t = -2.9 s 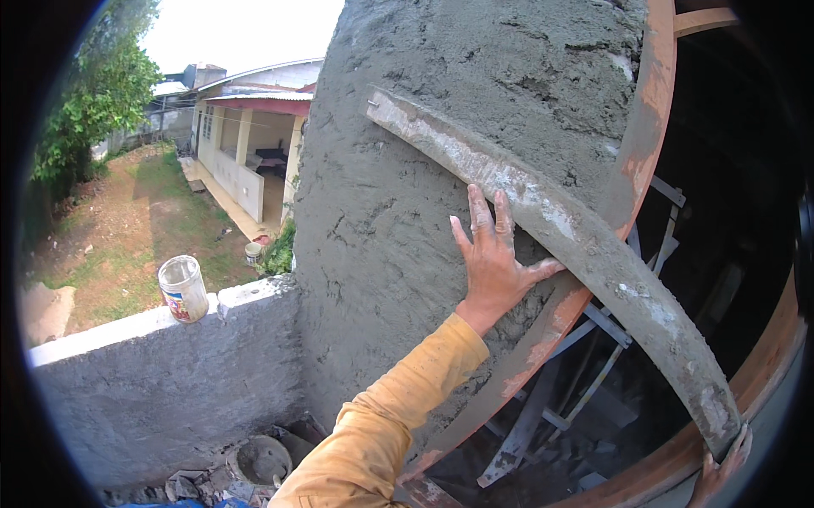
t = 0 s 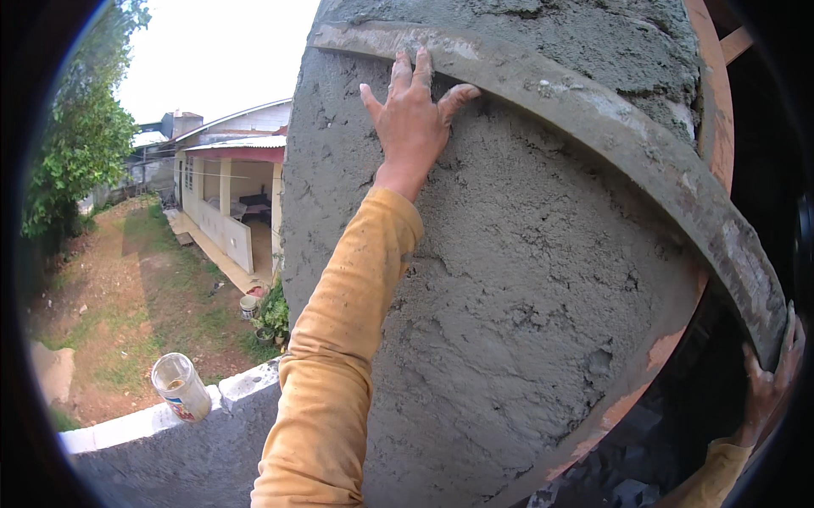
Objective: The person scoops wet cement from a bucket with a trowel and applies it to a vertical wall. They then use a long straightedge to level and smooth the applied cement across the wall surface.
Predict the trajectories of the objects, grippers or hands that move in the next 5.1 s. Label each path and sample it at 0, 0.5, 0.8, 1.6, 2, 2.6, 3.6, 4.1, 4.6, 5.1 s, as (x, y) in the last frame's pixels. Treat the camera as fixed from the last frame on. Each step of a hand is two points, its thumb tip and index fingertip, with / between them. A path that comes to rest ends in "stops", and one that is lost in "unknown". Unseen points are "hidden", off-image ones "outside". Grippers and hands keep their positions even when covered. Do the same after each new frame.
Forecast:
long cement-coated straightedge: (598, 114) (638, 259) (545, 414) outside outside outside outside outside outside outside
left hand: (475, 95)/(417, 50) (450, 155)/(407, 126) (440, 387)/(375, 355) outside outside outside outside outside outside outside

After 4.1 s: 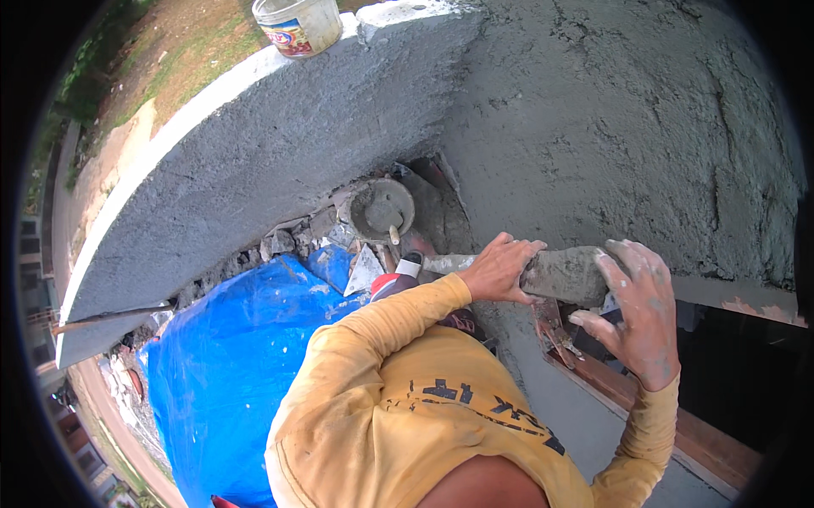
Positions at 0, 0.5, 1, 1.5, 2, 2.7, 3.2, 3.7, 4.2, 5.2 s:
long cement-coated straightedge: (515, 272) (274, 276) (250, 235) (295, 229) (305, 204) stops
left hand: (532, 302)/(541, 244) (261, 262)/(224, 252) (251, 220)/(215, 239) (295, 218)/(273, 237) (330, 213)/(320, 215) (446, 258)/(484, 249) (356, 250)/(357, 242) (370, 214)/(360, 212) (282, 168)/(280, 171) outside
right hand: (590, 312)/(608, 260) (567, 324)/(571, 305) (507, 250)/(511, 232) (477, 243)/(490, 240) (495, 273)/(506, 275) (462, 312)/(463, 262) (536, 361)/(545, 366) (528, 309)/(534, 307) (505, 250)/(509, 250) (488, 209)/(490, 209)

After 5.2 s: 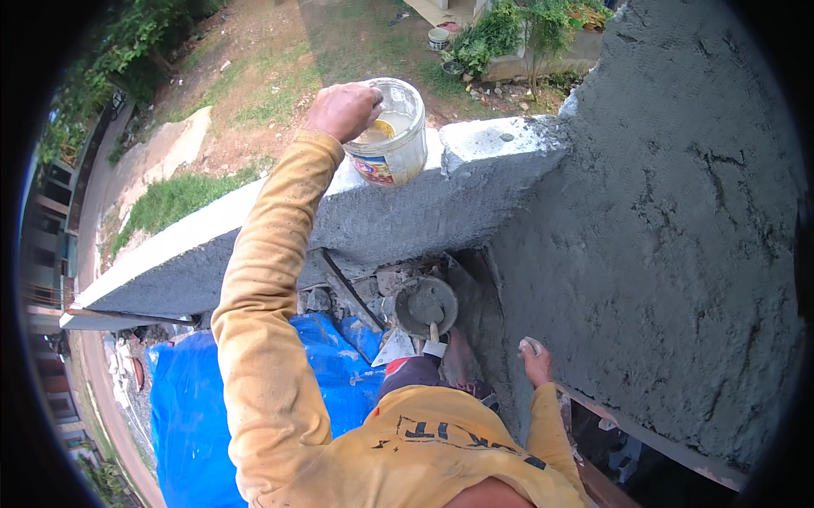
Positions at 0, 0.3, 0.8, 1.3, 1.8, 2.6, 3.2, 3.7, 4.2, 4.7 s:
small yellow scoop cup: (375, 132) (380, 128) (388, 121) (348, 88) (332, 256) (290, 213) (267, 188) (264, 177) stops
left hand: (379, 109)/(372, 101) (376, 123)/(374, 122) (368, 104)/(366, 103) (326, 78)/(314, 77) (309, 249)/(299, 244) (388, 281)/(384, 278) (249, 193)/(244, 206) (246, 176)/(255, 196) (317, 318)/(319, 332) (361, 439)/(365, 449)
right hand: (524, 344)/(525, 340) (509, 374)/(509, 374) (514, 378)/(515, 381) (516, 385)/(518, 390) (525, 395)/(535, 397) (523, 445)/(519, 451) (531, 397)/(532, 400) (516, 427)/(518, 431) (502, 403)/(506, 403) (476, 357)/(484, 351)

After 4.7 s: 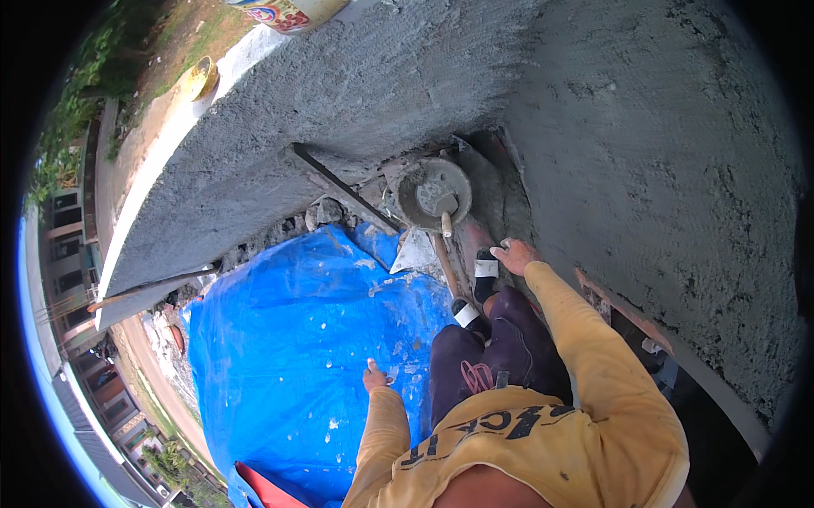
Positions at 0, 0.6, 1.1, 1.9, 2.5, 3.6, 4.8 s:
cement bucket with yellow handle: (432, 194) (432, 194) (431, 207) (438, 216) stops
pointed trowel with pale handle: (445, 211) (444, 212) (454, 184) (438, 232) (453, 232) (451, 203) (453, 205)
left hand: (368, 358)/(377, 369) (401, 224)/(406, 227) (398, 208)/(399, 215) (409, 211)/(407, 217) (410, 206)/(407, 214) (415, 210)/(411, 216) (417, 208)/(413, 214)
right hand: (495, 249)/(505, 241) (438, 221)/(445, 214) (483, 196)/(478, 182) (445, 241)/(447, 238) (469, 231)/(470, 228) (473, 220)/(466, 207) (472, 221)/(466, 208)

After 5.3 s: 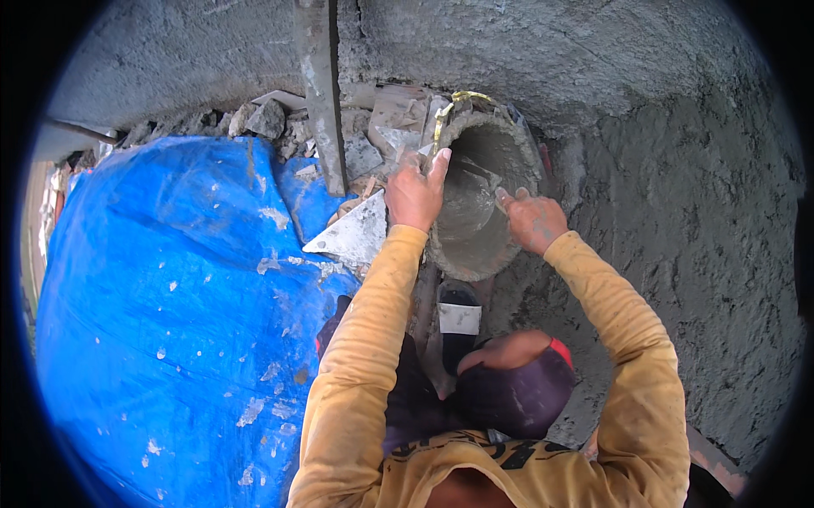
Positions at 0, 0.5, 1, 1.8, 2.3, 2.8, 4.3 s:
cement bucket with yellow handle: (481, 190) (483, 194) (481, 195) (477, 193) (473, 196) (468, 198) (464, 201)
pointed trowel with pale handle: (487, 182) (488, 202) (480, 216) (465, 223) (478, 248) (476, 257) (477, 240)
left hand: (445, 155)/(423, 166) (450, 157)/(427, 165) (449, 160)/(425, 167) (440, 162)/(418, 168) (429, 158)/(410, 169) (419, 162)/(400, 180) (412, 164)/(395, 182)
right hand: (518, 217)/(507, 194) (512, 239)/(512, 226) (508, 254)/(503, 235) (494, 258)/(486, 245) (519, 288)/(506, 256) (520, 303)/(506, 270) (526, 277)/(513, 247)

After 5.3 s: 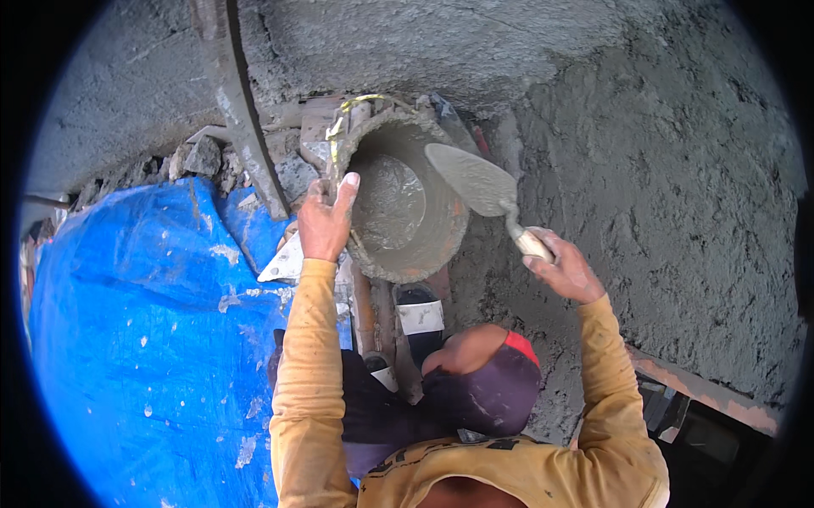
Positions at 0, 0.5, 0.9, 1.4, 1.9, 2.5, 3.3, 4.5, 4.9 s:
cement bucket with yellow handle: (401, 197) (399, 199) (408, 199) (412, 199) (408, 196) (422, 234) outside hidden hidden
pointed trowel with pale handle: (490, 194) (410, 245) (415, 237) (456, 174) (414, 244) (485, 216) outside outside hidden
left hand: (352, 178)/(334, 185) (352, 191)/(326, 190) (368, 192)/(347, 194) (382, 194)/(354, 195) (380, 189)/(353, 190) (399, 245)/(380, 250) unknown
right hand: (530, 260)/(528, 230) (461, 275)/(453, 253) (446, 266)/(449, 250) (490, 204)/(496, 191) (446, 266)/(453, 255) (534, 260)/(537, 240) outside outside unknown

